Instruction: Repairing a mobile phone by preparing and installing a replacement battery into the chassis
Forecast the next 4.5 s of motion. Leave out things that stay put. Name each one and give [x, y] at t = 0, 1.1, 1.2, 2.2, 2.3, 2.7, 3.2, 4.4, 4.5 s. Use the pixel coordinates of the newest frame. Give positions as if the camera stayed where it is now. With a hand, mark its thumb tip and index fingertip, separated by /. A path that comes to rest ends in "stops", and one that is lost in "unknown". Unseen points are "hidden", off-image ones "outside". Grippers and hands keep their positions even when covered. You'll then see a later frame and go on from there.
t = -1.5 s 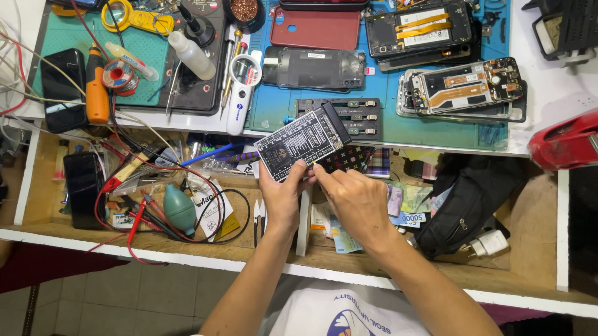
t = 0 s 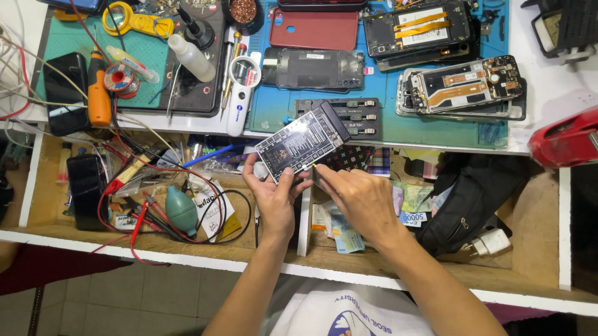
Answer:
left hand: [288, 169]/[255, 155] [299, 169]/[269, 151] [300, 167]/[270, 151] [301, 164]/[269, 148] [303, 164]/[266, 147] [302, 163]/[257, 144] stops

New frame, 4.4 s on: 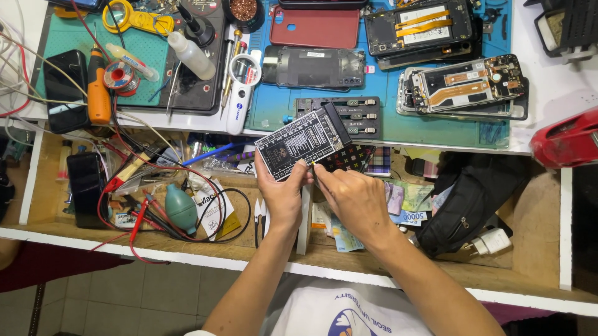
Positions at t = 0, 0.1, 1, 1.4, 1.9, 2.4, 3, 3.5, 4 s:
black battery activation board: [303, 142] [303, 142] [302, 143] [303, 143] [222, 183] [183, 192] stops
silver phone battery with yellow edges: hidden hidden hidden hidden [362, 168] [350, 164] [340, 164] [338, 177] [345, 175]
left hand: [302, 163]/[260, 141] [302, 163]/[261, 141] [296, 171]/[264, 151] [297, 173]/[293, 159] [192, 192]/[193, 185] [240, 180]/[242, 168] [342, 170]/[337, 161] [325, 144]/[336, 140] [337, 150]/[340, 145]
right hand: [321, 178]/[319, 176] [322, 177]/[318, 176] [321, 178]/[318, 175] [323, 180]/[315, 174] [369, 151]/[367, 128] [367, 151]/[365, 136] [347, 158]/[343, 154] [346, 174]/[337, 162] [350, 174]/[344, 160]

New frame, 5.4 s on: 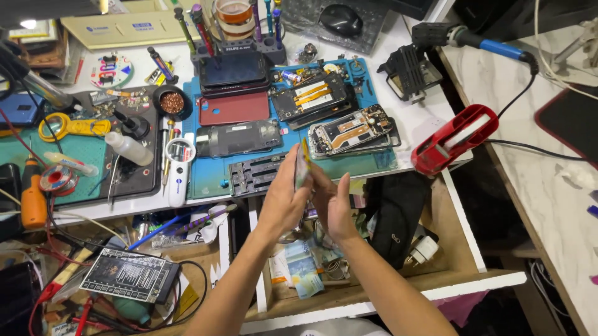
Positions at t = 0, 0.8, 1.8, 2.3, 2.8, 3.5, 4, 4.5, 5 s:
silver phone battery with yellow edges: [302, 165] [342, 123] [326, 134] [277, 180] [223, 178] [283, 189] [286, 191] [279, 191] [289, 187]
open phone chassis with copper flex cables: [350, 130] [350, 130] [357, 137] [298, 165] [296, 188] [300, 185] [300, 185] [296, 187] [302, 185]
left hand: [308, 177]/[297, 141] [344, 125]/[335, 126] [329, 135]/[331, 137] [278, 181]/[286, 185] [222, 180]/[236, 176] [268, 203]/[277, 192] [276, 213]/[278, 194] [265, 208]/[271, 208] [284, 209]/[279, 199]
right hand: [351, 178]/[299, 161] [348, 162]/[359, 146] [353, 156]/[359, 148] [293, 195]/[312, 176] [291, 188]/[282, 178] [288, 206]/[273, 198] [288, 211]/[279, 189] [282, 210]/[275, 180] [290, 207]/[282, 176]

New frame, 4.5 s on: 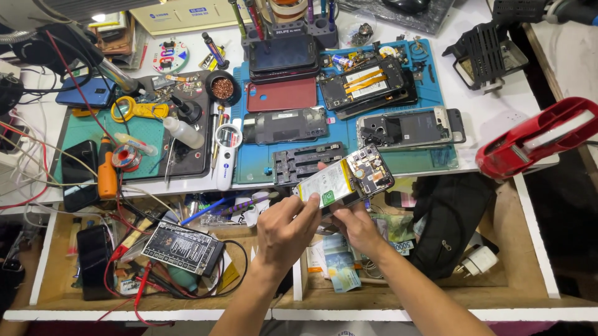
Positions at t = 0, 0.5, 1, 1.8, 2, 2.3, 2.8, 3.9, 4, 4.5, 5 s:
silver phone battery with yellow edges: [326, 186] [338, 183] [338, 187] [327, 211] [325, 210] [323, 212] [323, 216] [326, 214] stops
open phone chassis with copper flex cables: [343, 181] [351, 179] [353, 181] [333, 200] stops
left hand: [310, 202]/[316, 203] [331, 206]/[326, 195] [332, 216]/[327, 201] [334, 215]/[292, 154] [328, 212]/[319, 178] [329, 211]/[318, 177] [337, 197]/[323, 170] [340, 191]/[326, 170] stops
right hand: [328, 207]/[322, 174] [337, 204]/[330, 171] [342, 211]/[326, 176] [342, 215]/[322, 190] [346, 209]/[328, 180] [346, 183]/[319, 199] [342, 204]/[326, 198] [346, 196]/[327, 196] stops

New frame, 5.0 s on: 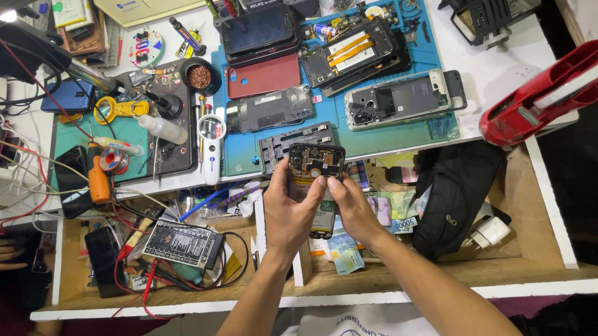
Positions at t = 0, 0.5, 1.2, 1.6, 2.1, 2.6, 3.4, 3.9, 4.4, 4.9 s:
silver phone battery with yellow edges: [316, 203] [316, 204] [316, 204] [317, 204] [319, 204] [320, 203] [331, 183] [330, 182] [335, 174] [338, 167]
open phone chassis with copper flex cables: [314, 189] [314, 190] [314, 189] [316, 190] [318, 191] [318, 188] [332, 171] [333, 170] [339, 161] [343, 155]
left hand: [322, 180]/[307, 159] [323, 180]/[308, 159] [324, 178]/[308, 158] [327, 181]/[311, 162] [330, 179]/[315, 164] [329, 175]/[315, 160] [315, 196]/[308, 168] [308, 195]/[304, 174] [302, 201]/[302, 179] [302, 207]/[303, 181]
right hand: [332, 183]/[318, 181] [337, 183]/[320, 185] [337, 182]/[321, 184] [333, 184]/[319, 189] [334, 180]/[322, 191] [335, 182]/[324, 189] [331, 170]/[333, 155] [328, 168]/[331, 151] [340, 161]/[340, 144] [345, 155]/[339, 142]

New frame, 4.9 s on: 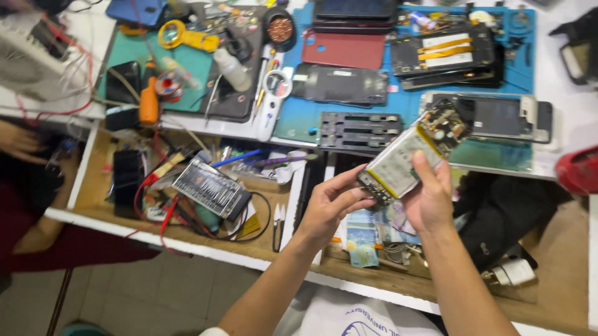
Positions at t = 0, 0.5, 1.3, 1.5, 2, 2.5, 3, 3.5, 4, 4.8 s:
silver phone battery with yellow edges: [405, 162] [401, 163] [386, 173] [381, 174] [391, 172] [391, 157] [302, 113] [293, 116] [282, 117] [282, 123]
open phone chassis with copper flex cables: [415, 152] [411, 154] [395, 163] [390, 165] [401, 163] [402, 152] [306, 112] [297, 113] [286, 113] [287, 118]
beige charging cable: [191, 134] [191, 134] [173, 136] [168, 155] [198, 171] [185, 135] [176, 138] [171, 134] [171, 131] [164, 130]
left hand: [362, 191]/[366, 165] [204, 174]/[205, 163] [187, 149]/[188, 147] [161, 146]/[159, 142] [218, 199]/[223, 183] [231, 136]/[233, 112] [223, 149]/[227, 151] [217, 143]/[220, 144] [213, 141]/[219, 144] [226, 150]/[217, 135]
right hand: [418, 153]/[415, 138] [411, 156]/[414, 142] [396, 166]/[396, 153] [392, 168]/[397, 157] [400, 166]/[408, 149] [400, 152]/[408, 134] [308, 107]/[309, 98] [302, 110]/[298, 103] [288, 110]/[297, 103] [287, 116]/[298, 108]

